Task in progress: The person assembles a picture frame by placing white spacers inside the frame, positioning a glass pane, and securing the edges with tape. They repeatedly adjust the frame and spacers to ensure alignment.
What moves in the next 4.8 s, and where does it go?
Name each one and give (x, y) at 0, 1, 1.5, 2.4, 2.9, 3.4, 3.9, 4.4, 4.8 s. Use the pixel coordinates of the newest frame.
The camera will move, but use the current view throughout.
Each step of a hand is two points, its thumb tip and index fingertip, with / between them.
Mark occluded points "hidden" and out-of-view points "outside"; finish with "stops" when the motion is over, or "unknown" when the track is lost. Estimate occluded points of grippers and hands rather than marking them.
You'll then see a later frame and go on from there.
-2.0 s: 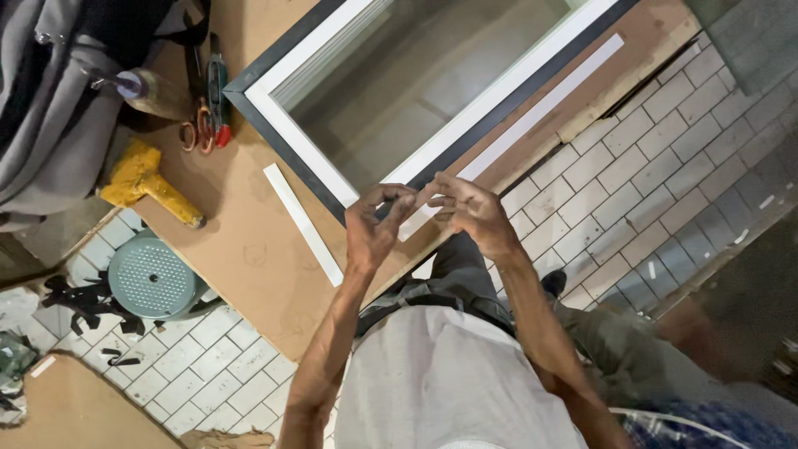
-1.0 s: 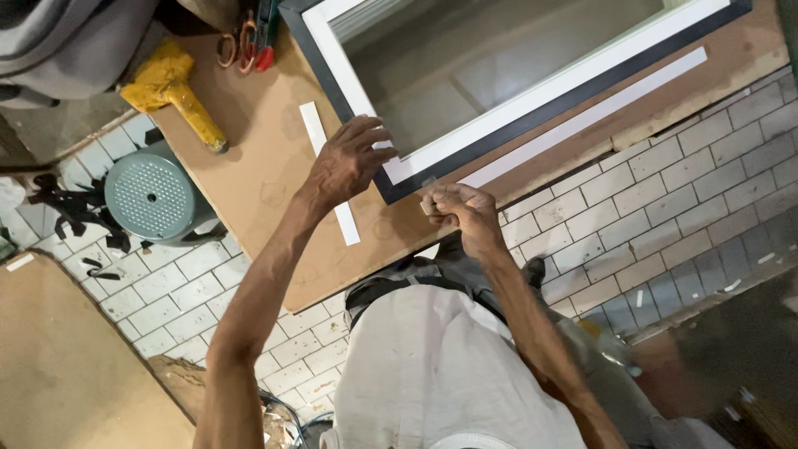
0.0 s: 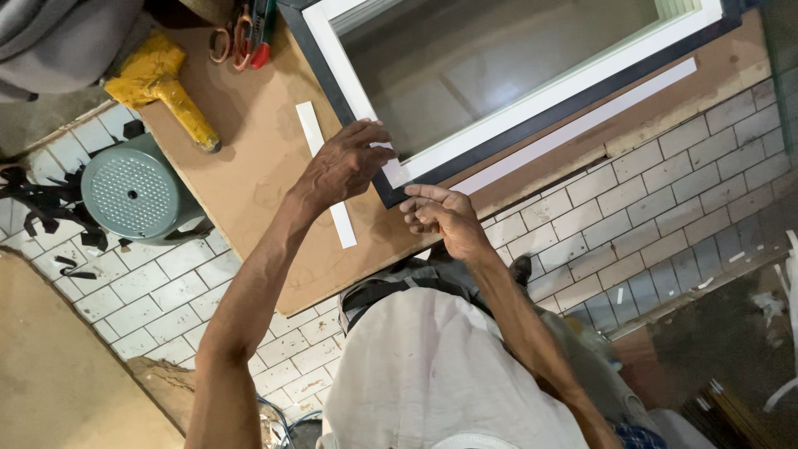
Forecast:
left hand: (375, 164)/(390, 155) (398, 171)/(392, 159) (399, 175)/(389, 161) (402, 183)/(390, 161) (392, 186)/(388, 160) (406, 181)/(392, 154) (406, 181)/(404, 151) (401, 182)/(408, 145) (411, 178)/(412, 143)
right hand: (421, 211)/(408, 192) (426, 212)/(408, 193) (425, 212)/(406, 193) (435, 225)/(414, 206) (466, 226)/(447, 211) (458, 229)/(442, 220) (454, 221)/(438, 214) stops

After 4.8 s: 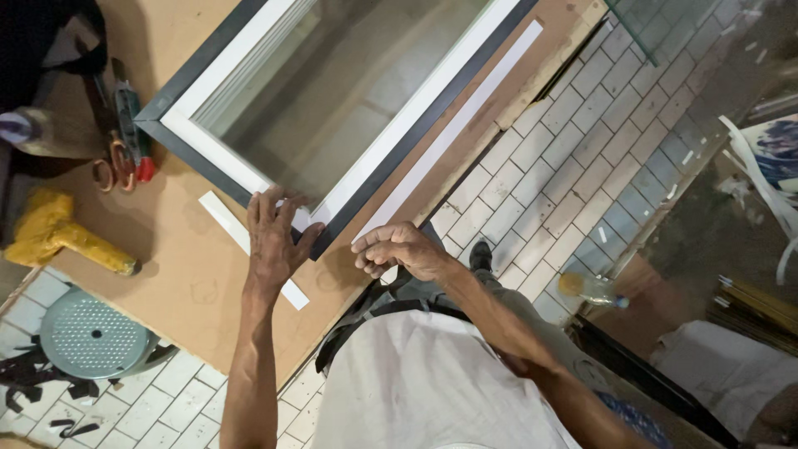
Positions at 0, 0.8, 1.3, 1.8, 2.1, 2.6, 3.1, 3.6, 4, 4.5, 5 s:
left hand: (322, 229)/(306, 199) (329, 218)/(312, 193) (330, 217)/(315, 193) stops

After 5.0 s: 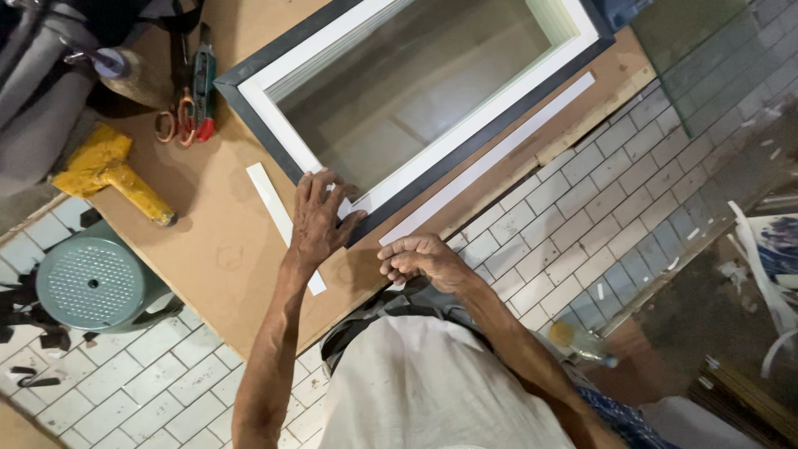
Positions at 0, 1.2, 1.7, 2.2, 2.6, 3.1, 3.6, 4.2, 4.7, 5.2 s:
left hand: (364, 213)/(353, 190) (358, 218)/(352, 190) (351, 214)/(339, 197) (317, 368)/(328, 382) (338, 338)/(342, 340) (344, 332)/(344, 328) (342, 338)/(339, 329) (330, 354)/(329, 341) (330, 364)/(326, 352) (429, 283)/(422, 260)
right hand: (397, 259)/(384, 256) (401, 258)/(388, 255) (408, 259)/(395, 256) (457, 264)/(449, 265) (493, 337)/(491, 342) (495, 359)/(491, 360) (491, 359)/(487, 357) (488, 343)/(484, 335) (487, 345)/(483, 332) (552, 298)/(551, 300)

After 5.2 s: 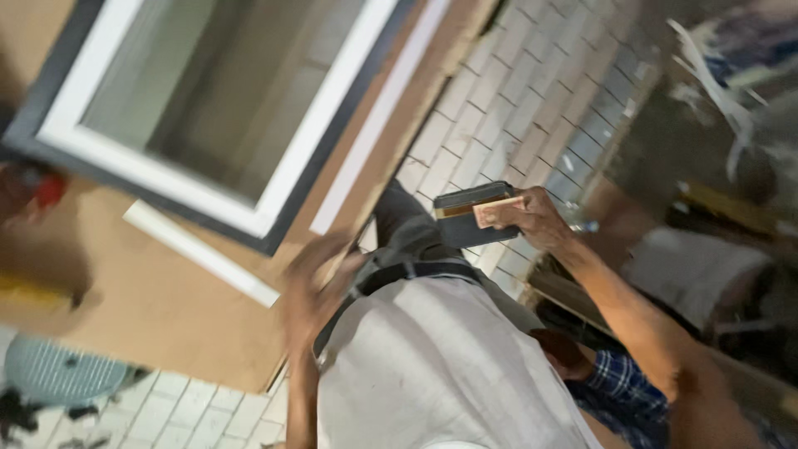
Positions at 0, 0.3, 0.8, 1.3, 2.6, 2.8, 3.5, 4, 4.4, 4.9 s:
black wallet: (474, 215) (411, 210) (394, 205) (395, 233) (397, 249) (397, 246) (396, 195) (408, 207) (442, 173) (480, 147)
folded pink banknote: (496, 212) (439, 211) (436, 186) (430, 238) (397, 219) (387, 218) hidden hidden hidden hidden
left hand: (356, 265)/(343, 244) (418, 229)/(412, 188) (396, 214)/(383, 176) (370, 251)/(384, 217) (366, 204)/(389, 197) (381, 209)/(385, 193) (364, 200)/(380, 184) (386, 210)/(393, 197) (441, 196)/(421, 164) (463, 172)/(478, 126)
right hand: (495, 218)/(495, 219) (435, 219)/(430, 211) (445, 178)/(434, 176) (431, 230)/(432, 231) (401, 226)/(407, 212) (385, 223)/(384, 200) (402, 204)/(402, 177) (424, 163)/(416, 145) (448, 152)/(437, 134) (501, 133)/(490, 125)

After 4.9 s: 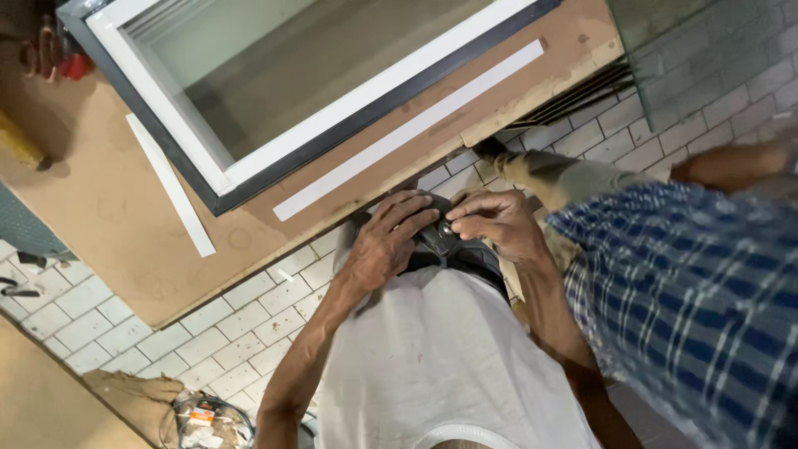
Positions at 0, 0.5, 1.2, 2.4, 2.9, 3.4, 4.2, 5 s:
black wallet: (431, 229) (413, 246) (459, 258) (430, 283) hidden hidden hidden hidden
left hand: (407, 243)/(432, 212) (388, 254)/(410, 223) (424, 269)/(415, 245) (424, 267)/(425, 261) (436, 259)/(434, 253) (443, 251)/(444, 238) (354, 181)/(353, 170) (298, 153)/(275, 137)
right hand: (457, 227)/(452, 215) (433, 236)/(429, 224) (467, 277)/(466, 241) (436, 306)/(424, 286) (446, 288)/(459, 289) (449, 261)/(455, 245) (499, 176)/(494, 178) (526, 124)/(519, 121)

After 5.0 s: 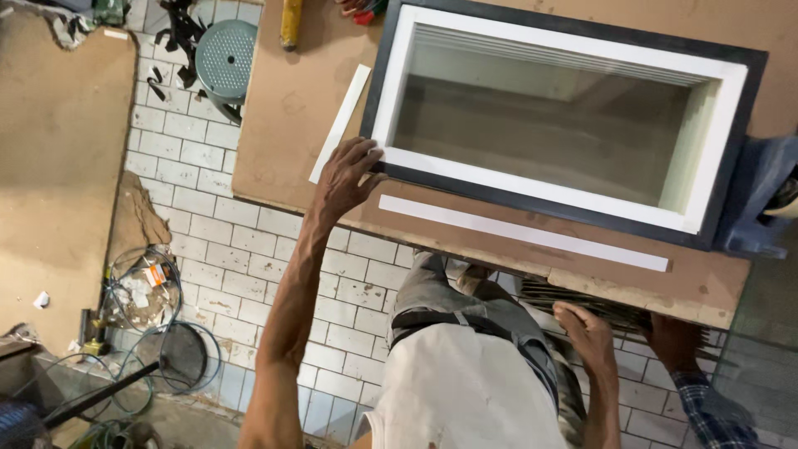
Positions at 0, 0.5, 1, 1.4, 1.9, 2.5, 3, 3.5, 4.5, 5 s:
black picture frame with white spacers and glass: (559, 122) (559, 122) (559, 122) (559, 122) (528, 124) (529, 124) (482, 131) (497, 119) stops
left hand: (381, 176)/(377, 153) (386, 156)/(384, 151) (392, 164)/(386, 154) (379, 181)/(374, 158) (365, 157)/(353, 132) (372, 153)/(375, 155) (359, 159)/(359, 152) (410, 180)/(410, 176) (492, 327)/(507, 320) (536, 374)/(544, 365)
right hand: (562, 310)/(560, 303) (521, 273)/(523, 261) (510, 268)/(496, 233) (525, 258)/(519, 247) (668, 280)/(732, 258) (659, 258)/(674, 245) (639, 287)/(692, 275) (592, 408)/(592, 403) (620, 319)/(615, 315) (606, 375)/(606, 366)

